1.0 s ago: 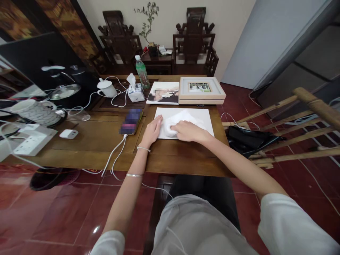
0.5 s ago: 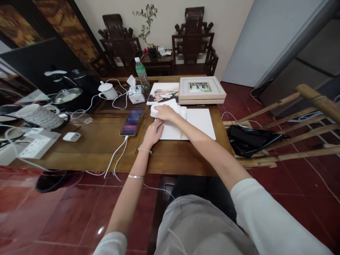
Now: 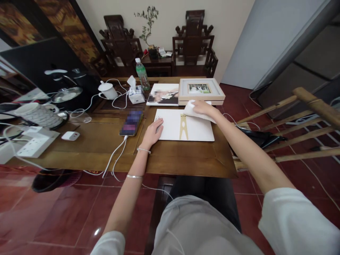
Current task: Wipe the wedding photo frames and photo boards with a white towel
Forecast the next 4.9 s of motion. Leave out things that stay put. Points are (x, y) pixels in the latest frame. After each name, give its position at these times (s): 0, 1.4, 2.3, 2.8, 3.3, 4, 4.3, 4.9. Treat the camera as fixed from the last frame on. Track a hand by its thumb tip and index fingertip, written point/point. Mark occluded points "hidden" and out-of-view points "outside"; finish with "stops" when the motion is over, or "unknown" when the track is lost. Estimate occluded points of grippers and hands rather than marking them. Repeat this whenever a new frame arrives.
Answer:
white towel: hidden (205, 116) (202, 109) (208, 135) (199, 117) (189, 135) (186, 114) (186, 137)

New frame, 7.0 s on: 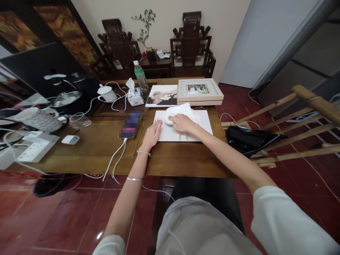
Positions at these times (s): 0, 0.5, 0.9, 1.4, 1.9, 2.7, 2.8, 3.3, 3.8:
white towel: (181, 115) (171, 111) (205, 115) (206, 124) (205, 117) (202, 112) (202, 112) (208, 133) (202, 113)
right hand: (174, 123)/(170, 123) (164, 113)/(162, 113) (204, 117)/(199, 119) (209, 133)/(205, 135) (203, 129)/(196, 128) (194, 117)/(192, 116) (194, 118)/(192, 118) (205, 144)/(199, 145) (194, 120)/(191, 117)

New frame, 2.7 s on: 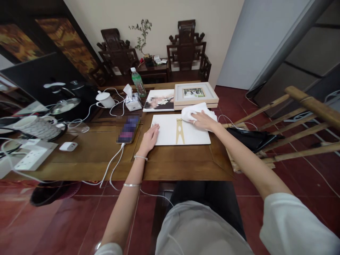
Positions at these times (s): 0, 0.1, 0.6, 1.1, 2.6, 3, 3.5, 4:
white towel: (198, 115) (198, 115) (204, 136) (198, 116) (182, 130) (171, 123) (179, 129) (165, 116)
left hand: (158, 130)/(161, 127) (158, 130)/(161, 127) (159, 130)/(161, 127) (159, 132)/(161, 127) (158, 132)/(161, 127) (151, 126)/(155, 124) (158, 129)/(161, 126) (159, 132)/(162, 128)
right hand: (190, 120)/(188, 120) (191, 121)/(189, 121) (201, 147)/(196, 148) (191, 123)/(187, 121) (180, 145)/(172, 141) (160, 132)/(155, 128) (174, 140)/(171, 140) (156, 121)/(155, 120)

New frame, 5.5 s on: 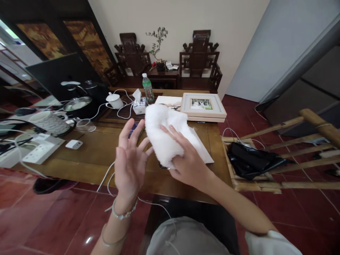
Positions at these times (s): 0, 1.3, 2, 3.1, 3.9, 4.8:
white towel: (169, 135) (229, 146) (212, 160) stops
dark bride photo board with white back: (186, 147) (159, 155) (155, 146) (155, 129) (163, 116) hidden
left hand: (120, 141)/(134, 119) (152, 175)/(151, 168) (151, 162)/(148, 155) (155, 148)/(153, 144) (168, 121)/(168, 123) (159, 112)/(156, 113)
right hand: (167, 160)/(165, 162) (225, 162)/(229, 170) unknown

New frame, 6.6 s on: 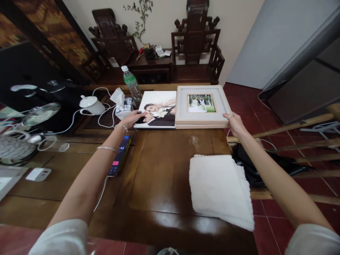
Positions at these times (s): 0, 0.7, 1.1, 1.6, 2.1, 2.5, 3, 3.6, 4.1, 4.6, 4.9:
white towel: (220, 188) (220, 188) (220, 188) (220, 188) (220, 188) (224, 189) (228, 195) (222, 194) (223, 197) (219, 188) (222, 193)
wooden frame with garden wedding photo: (202, 104) (202, 104) (202, 104) (206, 98) (210, 102) (155, 165) (151, 177) (145, 183) (147, 181) stops
left hand: (148, 113)/(147, 114) (147, 113)/(145, 116) (165, 105)/(162, 105) (182, 102)/(176, 103) (163, 110)/(171, 109) (108, 192)/(120, 178) (110, 203)/(120, 188) (106, 209)/(115, 193) (110, 204)/(119, 188) (113, 201)/(121, 185) (112, 201)/(120, 186)
right hand: (223, 115)/(222, 111) (223, 116)/(221, 113) (223, 115)/(222, 114) (229, 110)/(228, 109) unknown

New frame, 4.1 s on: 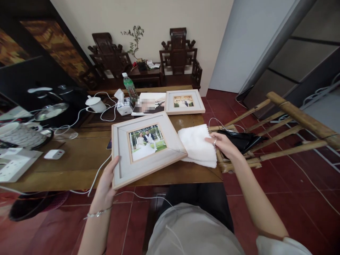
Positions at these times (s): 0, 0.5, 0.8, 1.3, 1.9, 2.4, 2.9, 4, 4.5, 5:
white towel: (198, 145) (197, 143) (197, 141) (197, 144) (203, 142) (206, 142) (208, 138) (232, 134) (197, 140) (196, 133)
wooden frame with garden wedding photo: (147, 142) (149, 142) (148, 142) (147, 142) (151, 140) (154, 138) (157, 140) (172, 135) stops
left hand: (121, 159)/(126, 153) (123, 158)/(127, 151) (122, 159)/(127, 152) (123, 159)/(127, 152) (127, 155)/(134, 152) (131, 152)/(137, 149) (135, 151)/(140, 149) (151, 139)/(151, 142) (153, 140)/(153, 129) (156, 137)/(161, 131)
right hand: (205, 139)/(207, 139) (200, 132)/(203, 127) (202, 131)/(205, 118) (204, 136)/(212, 124) (212, 135)/(214, 122) (191, 155)/(190, 148) (216, 146)/(210, 142) (234, 119)/(250, 130) (194, 149)/(183, 147) (205, 145)/(190, 136)

